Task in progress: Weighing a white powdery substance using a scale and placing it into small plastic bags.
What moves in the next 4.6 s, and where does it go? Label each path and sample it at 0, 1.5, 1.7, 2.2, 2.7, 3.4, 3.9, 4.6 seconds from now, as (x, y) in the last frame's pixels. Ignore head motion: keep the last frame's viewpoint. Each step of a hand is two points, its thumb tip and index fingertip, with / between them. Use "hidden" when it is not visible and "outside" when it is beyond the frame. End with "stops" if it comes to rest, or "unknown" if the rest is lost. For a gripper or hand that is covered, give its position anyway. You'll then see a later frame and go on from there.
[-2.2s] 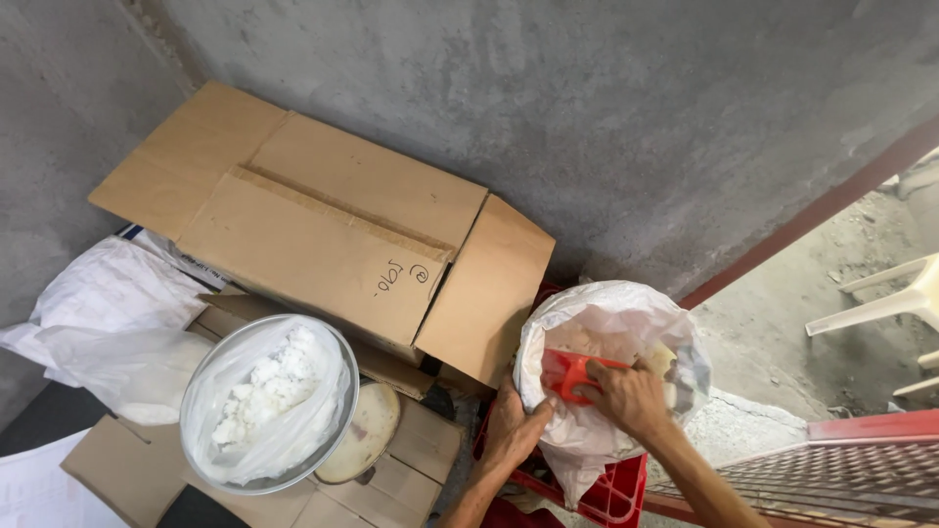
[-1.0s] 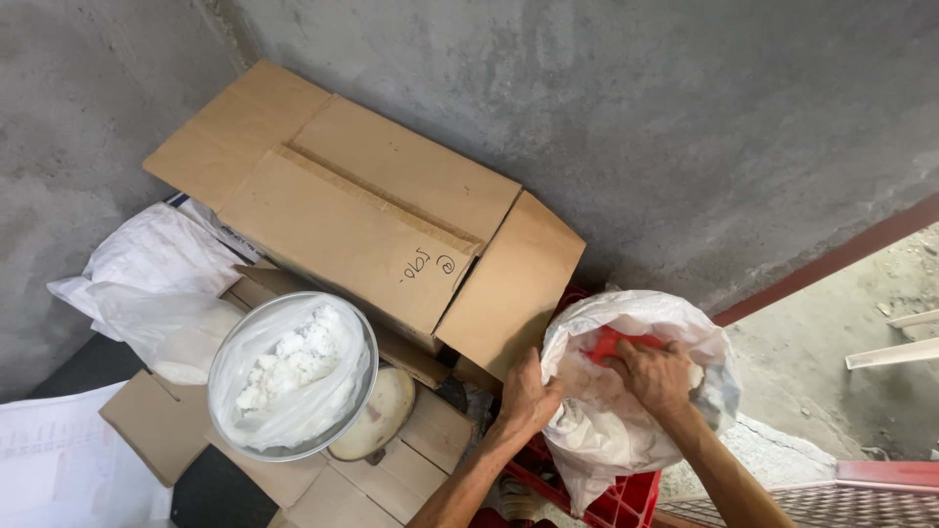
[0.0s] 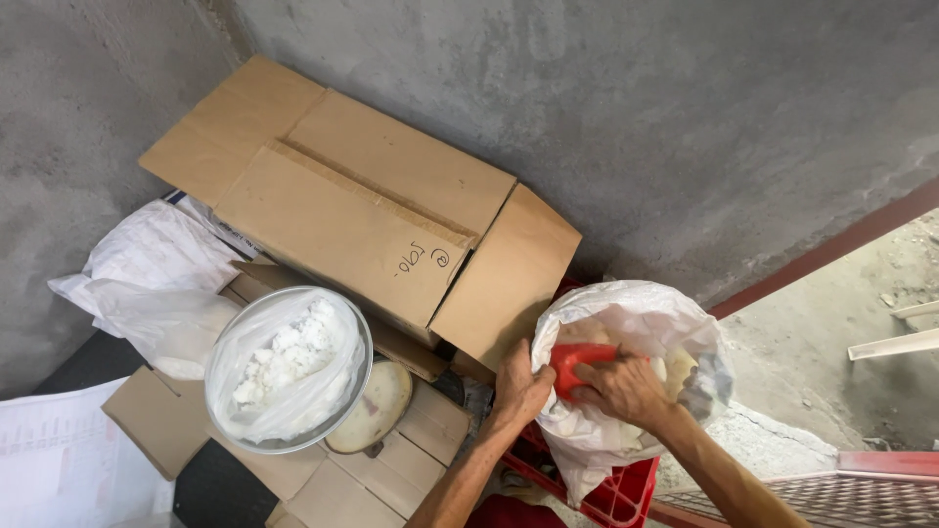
red plastic scoop: (580, 367) (624, 348) (507, 339) (292, 377) (227, 377) (227, 398) (212, 396) (410, 338)
small clear plastic bag of white powder: (286, 367) (286, 367) (286, 367) (268, 385) (293, 373) (288, 372) (291, 367) (269, 363)
left hand: (547, 368)/(537, 357) (454, 405)/(454, 382) (298, 430)/(287, 407) (290, 484)/(284, 462) (229, 419)/(224, 410) (206, 428)/(203, 407) (215, 415)/(196, 394) (263, 421)/(224, 396)
right hand: (574, 394)/(587, 378) (666, 358)/(679, 368) (556, 345)/(565, 346) (300, 374)/(314, 342) (238, 391)/(228, 377) (239, 416)/(239, 380) (219, 414)/(218, 387) (453, 334)/(470, 318)

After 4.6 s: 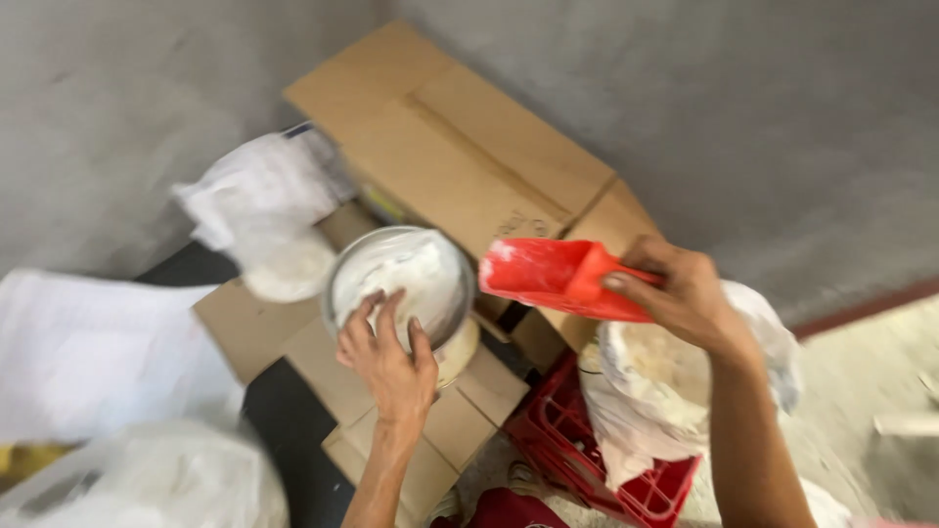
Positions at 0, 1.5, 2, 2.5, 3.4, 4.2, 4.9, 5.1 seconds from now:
red plastic scoop: (565, 279) (668, 361) (673, 361) (663, 369) (699, 373) (730, 347) (410, 269) (409, 265)
small clear plastic bag of white powder: (401, 285) (419, 287) (419, 287) (419, 287) (419, 287) (419, 287) (394, 299) (394, 300)
left hand: (415, 324)/(394, 292) (643, 416)/(649, 403) (648, 386)/(611, 351) (640, 387)/(618, 356) (645, 366)/(624, 348) (608, 362)/(585, 319) (352, 306)/(335, 296) (346, 303)/(335, 289)
right hand: (611, 280)/(625, 272) (691, 370)/(693, 361) (685, 371)/(695, 361) (673, 379)/(680, 362) (716, 391)/(729, 391) (780, 380)/(797, 390) (446, 290)/(412, 283) (446, 291)/(433, 288)

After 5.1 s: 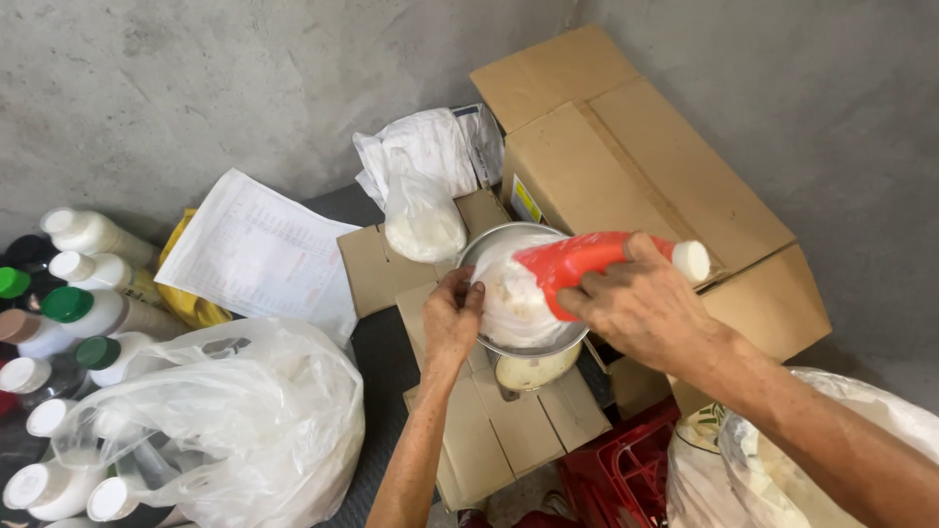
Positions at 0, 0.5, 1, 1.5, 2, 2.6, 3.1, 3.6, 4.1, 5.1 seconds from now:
red plastic scoop: (575, 267) (622, 273) (793, 329) (869, 521) (840, 499) stops
small clear plastic bag of white powder: (518, 293) (527, 286) (538, 283) (554, 290) (554, 290) (536, 280) (543, 286) (534, 264) (541, 304) (548, 288)
left hand: (479, 283)/(471, 267) (484, 280)/(476, 259) (499, 266)/(485, 249) (777, 504)/(827, 491) (535, 295)/(475, 266) (474, 282)/(485, 275) (509, 295)/(491, 290) (461, 267)/(475, 258) (500, 293)/(490, 287) (500, 271)/(497, 273)
right hand: (597, 303)/(584, 296) (668, 292)/(644, 274) (841, 379)/(863, 378) outside (663, 283)/(671, 248) (588, 222)/(577, 222) (575, 233)/(565, 238) (574, 190)/(574, 199) (564, 290)/(563, 282) (593, 254)/(574, 257)

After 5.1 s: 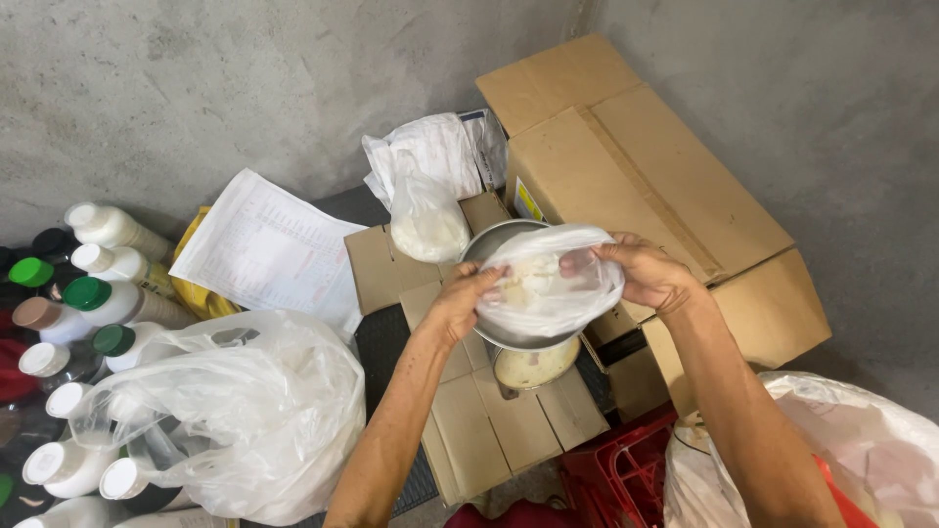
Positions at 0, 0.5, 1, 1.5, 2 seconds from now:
small clear plastic bag of white powder: (546, 282) (535, 271) (534, 270) (535, 280) (517, 277)
left hand: (500, 265)/(498, 268) (464, 253)/(475, 252) (469, 251)/(478, 247) (488, 263)/(492, 266) (447, 269)/(454, 262)
right hand: (590, 250)/(572, 253) (598, 233)/(582, 239) (602, 215)/(585, 223) (603, 224)/(593, 232) (576, 252)/(571, 235)

